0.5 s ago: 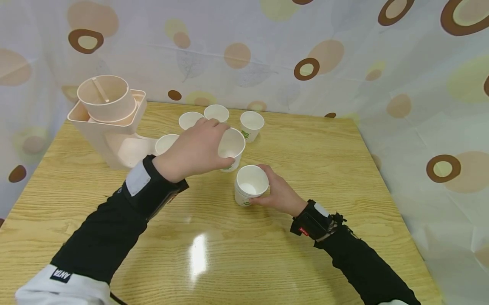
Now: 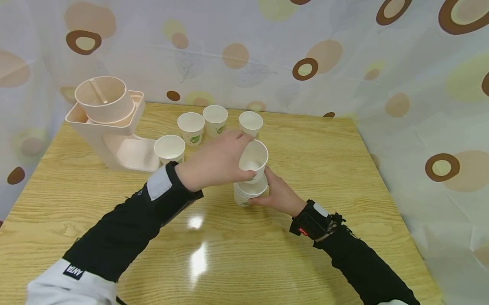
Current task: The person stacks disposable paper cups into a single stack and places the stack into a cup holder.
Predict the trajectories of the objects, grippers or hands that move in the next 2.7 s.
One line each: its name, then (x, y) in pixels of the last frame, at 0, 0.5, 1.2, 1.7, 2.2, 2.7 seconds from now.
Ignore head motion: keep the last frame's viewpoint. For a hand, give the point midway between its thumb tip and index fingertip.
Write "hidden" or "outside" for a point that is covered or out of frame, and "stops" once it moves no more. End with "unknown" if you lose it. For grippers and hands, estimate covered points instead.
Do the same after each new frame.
white paper cup with green logo: hidden (256, 168) (258, 175) (258, 182) (257, 181) (253, 181)

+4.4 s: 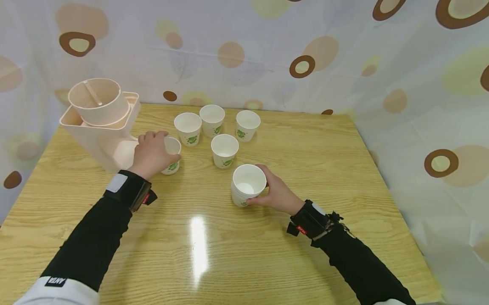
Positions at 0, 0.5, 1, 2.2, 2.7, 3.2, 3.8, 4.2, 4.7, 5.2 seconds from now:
stack of white paper cups: (248, 187) (248, 187) (248, 187) (247, 192) (246, 195) (246, 200) (245, 200) (245, 200) (247, 190) (248, 187)
white paper cup with green logo: (172, 154) (182, 150) (209, 145) (250, 163) (255, 170) (258, 177) (257, 181) (256, 181) (250, 181) (249, 180)
left hand: (182, 145) (192, 142) (219, 138) (260, 160) (263, 166) (264, 175) (264, 180) (264, 181) (257, 163) (234, 145)

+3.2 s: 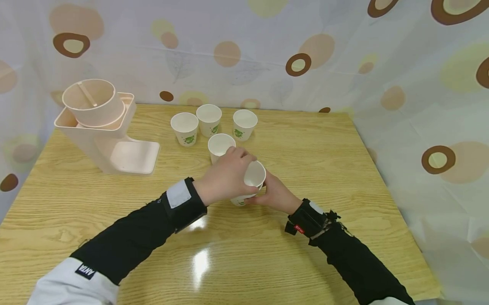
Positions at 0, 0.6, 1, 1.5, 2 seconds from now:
stack of white paper cups: (243, 199) (243, 199) (243, 199) (244, 189) (245, 186)
left hand: (261, 174) (261, 180) (261, 180) (254, 162) (231, 144)

